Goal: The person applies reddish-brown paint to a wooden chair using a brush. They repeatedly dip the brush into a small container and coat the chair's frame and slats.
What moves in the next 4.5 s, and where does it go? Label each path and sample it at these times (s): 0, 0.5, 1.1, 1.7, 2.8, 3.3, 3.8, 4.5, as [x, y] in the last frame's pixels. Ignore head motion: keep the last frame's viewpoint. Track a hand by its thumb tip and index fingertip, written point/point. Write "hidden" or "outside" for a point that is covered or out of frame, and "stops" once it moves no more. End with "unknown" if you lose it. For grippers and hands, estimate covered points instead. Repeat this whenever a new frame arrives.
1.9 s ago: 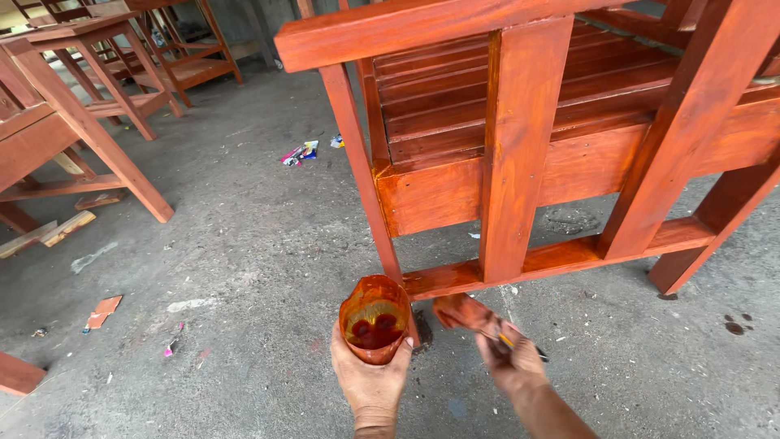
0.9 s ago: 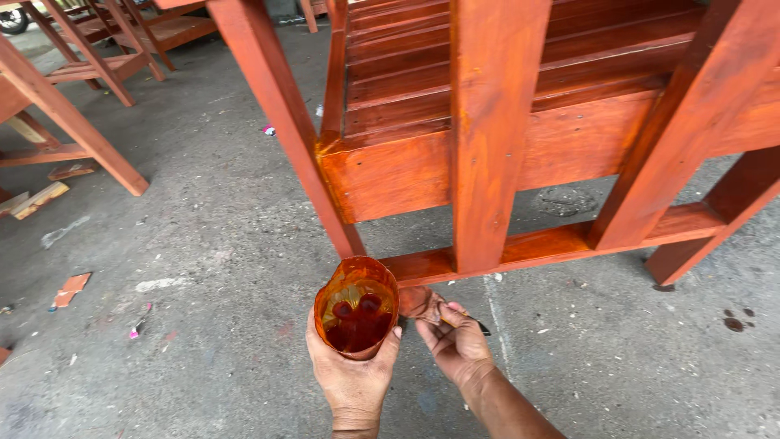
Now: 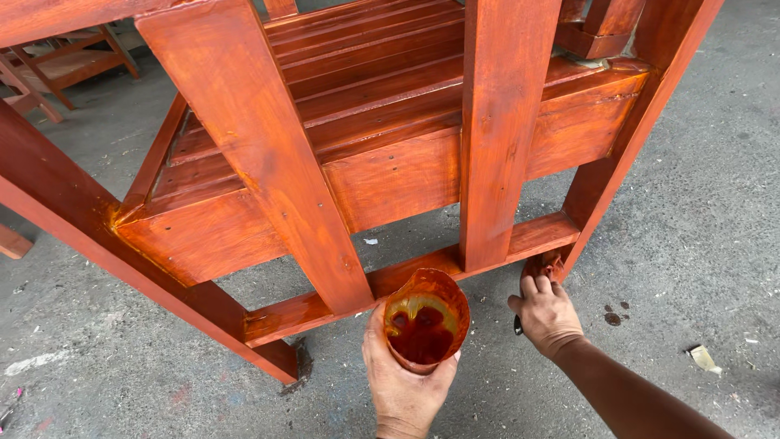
cut plastic paint container: [425, 321] [432, 325] [442, 325] [445, 328] [456, 332] [458, 327] [448, 327] [451, 330]
cloth-wrapped paintbrush: [536, 280] [527, 288] [516, 277] [539, 269] [530, 283] [532, 278] [511, 281] [521, 277]
left hand: [454, 354]/[385, 306] [459, 358]/[390, 302] [467, 358]/[399, 304] [471, 366]/[399, 307] [482, 370]/[408, 311] [485, 368]/[412, 307] [474, 368]/[402, 308] [476, 370]/[406, 305]
right hand: [530, 314]/[514, 304] [528, 320]/[506, 307] [514, 297]/[505, 287] [534, 303]/[516, 292] [528, 319]/[511, 305] [523, 303]/[515, 293] [510, 300]/[502, 287] [528, 306]/[511, 294]

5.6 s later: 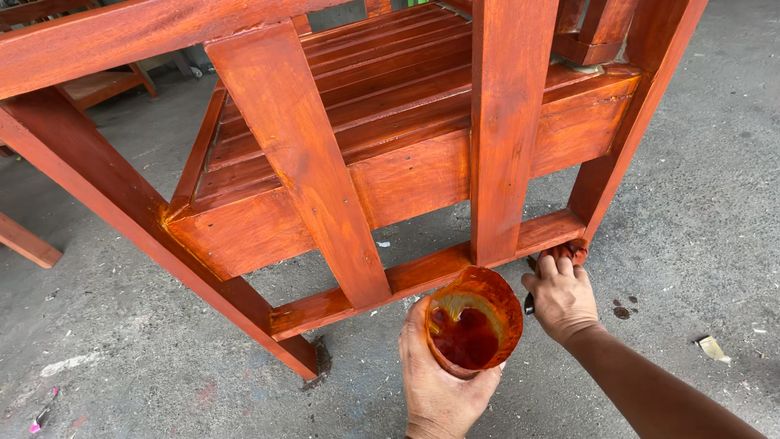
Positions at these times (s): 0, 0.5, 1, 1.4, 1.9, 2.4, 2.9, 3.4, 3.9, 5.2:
cut plastic paint container: [473, 322] [472, 325] [474, 323] [474, 312] [466, 288] [454, 271] [460, 270] [454, 266] [454, 267] [469, 220]
cloth-wrapped paintbrush: [551, 263] [539, 280] [534, 276] [539, 274] [589, 208] [570, 206] [557, 228] [570, 203] [562, 206] [635, 59]
left hand: [502, 363]/[426, 299] [499, 362]/[424, 303] [504, 359]/[427, 300] [505, 348]/[432, 291] [498, 322]/[419, 265] [483, 307]/[404, 255] [492, 302]/[409, 251] [482, 300]/[399, 246] [480, 302]/[403, 246] [503, 260]/[413, 197]
right hand: [542, 294]/[530, 283] [532, 309]/[521, 291] [531, 285]/[523, 282] [549, 296]/[538, 293] [590, 223]/[586, 218] [567, 219]/[564, 214] [559, 254]/[550, 244] [563, 254]/[542, 232] [549, 243]/[537, 234] [631, 48]/[641, 33]

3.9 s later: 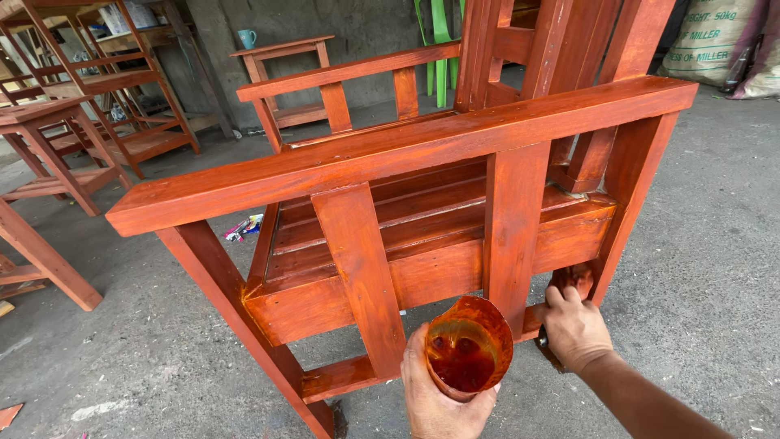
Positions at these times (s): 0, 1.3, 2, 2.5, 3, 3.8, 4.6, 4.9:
cut plastic paint container: [468, 348] [482, 311] [481, 313] [497, 319] [501, 320] [511, 322] [495, 315] [498, 317]
cloth-wrapped paintbrush: [565, 293] [611, 195] [663, 255] [645, 274] [645, 280] [597, 271] [636, 262] [633, 186]
left hand: [491, 382]/[424, 326] [511, 347]/[436, 288] [512, 353]/[445, 295] [525, 359]/[457, 299] [529, 360]/[458, 298] [541, 362]/[466, 296] [526, 355]/[452, 291] [526, 356]/[452, 295]
right hand: [555, 326]/[543, 316] [608, 186]/[614, 178] [665, 256]/[677, 263] [644, 281]/[657, 280] [642, 287]/[649, 285] [590, 276]/[599, 270] [626, 267]/[636, 270] [619, 190]/[626, 197]

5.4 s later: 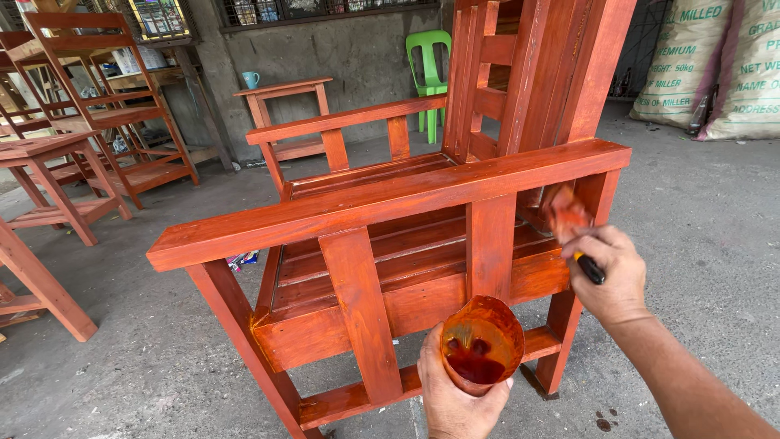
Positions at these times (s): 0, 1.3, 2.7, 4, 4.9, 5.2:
cut plastic paint container: [481, 345] [415, 345] [357, 360] [351, 373] [400, 362] [415, 357]
cloth-wrapped paintbrush: [574, 233] [582, 263] [453, 264] [437, 358] [521, 341] [537, 277]
left hand: [506, 379]/[440, 323] [447, 378]/[376, 330] [391, 388]/[318, 347] [385, 402]/[314, 361] [432, 392]/[362, 349] [446, 388]/[380, 342]
right hand: [573, 255]/[570, 250] [575, 273]/[582, 271] [455, 273]/[463, 268] [431, 363]/[429, 362] [530, 353]/[529, 353] [548, 296]/[540, 288]

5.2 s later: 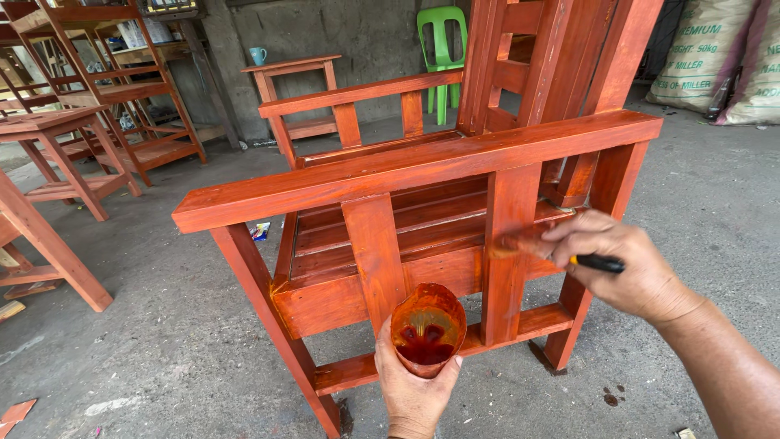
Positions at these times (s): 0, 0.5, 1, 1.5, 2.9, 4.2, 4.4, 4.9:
cut plastic paint container: [428, 329] [431, 329] [418, 336] [356, 340] [338, 342] [368, 313] [402, 308] [471, 287]
cloth-wrapped paintbrush: [555, 251] [557, 248] [516, 376] [419, 385] [426, 396] [491, 187] [589, 173] [729, 157]
left hand: [459, 359]/[394, 314] [461, 358]/[393, 314] [449, 364]/[381, 322] [388, 365]/[315, 334] [371, 368]/[298, 335] [405, 340]/[338, 297] [438, 337]/[367, 293] [509, 320]/[433, 273]
right hand: [564, 271]/[558, 262] [566, 286]/[561, 284] [528, 411]/[521, 406] [428, 404]/[423, 400] [427, 424]/[429, 423] [493, 201]/[507, 200] [590, 186]/[608, 183] [725, 158]/[753, 161]

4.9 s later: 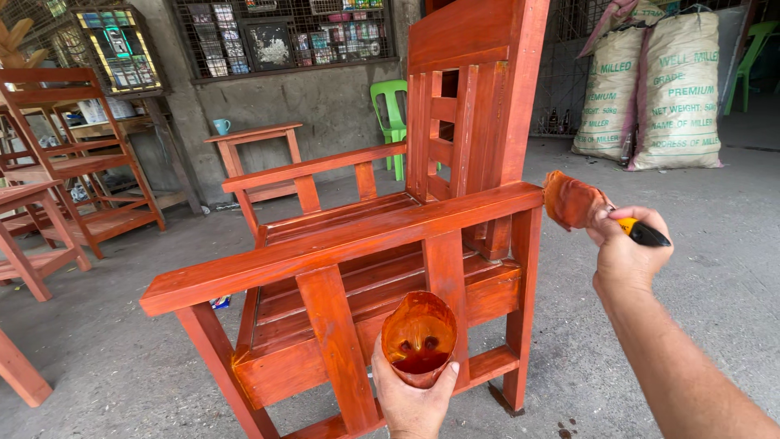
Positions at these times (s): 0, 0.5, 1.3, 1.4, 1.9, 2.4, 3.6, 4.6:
cut plastic paint container: [419, 338] [424, 343] [415, 367] [413, 369] [392, 382] [354, 392] [289, 413] [302, 413]
cloth-wrapped paintbrush: [602, 215] [574, 256] [572, 389] [569, 404] [515, 408] [455, 433] outside outside
left hand: [454, 366]/[385, 328] [457, 372]/[387, 336] [446, 393]/[380, 359] [444, 395]/[376, 361] [423, 409]/[356, 377] [387, 420]/[319, 386] [323, 437]/[253, 409] [339, 435]/[269, 414]
right hand: [601, 215]/[617, 217] [594, 261]/[601, 262] [582, 386]/[596, 389] [575, 397]/[588, 399] [519, 404]/[530, 407] [456, 431]/[465, 432] outside outside

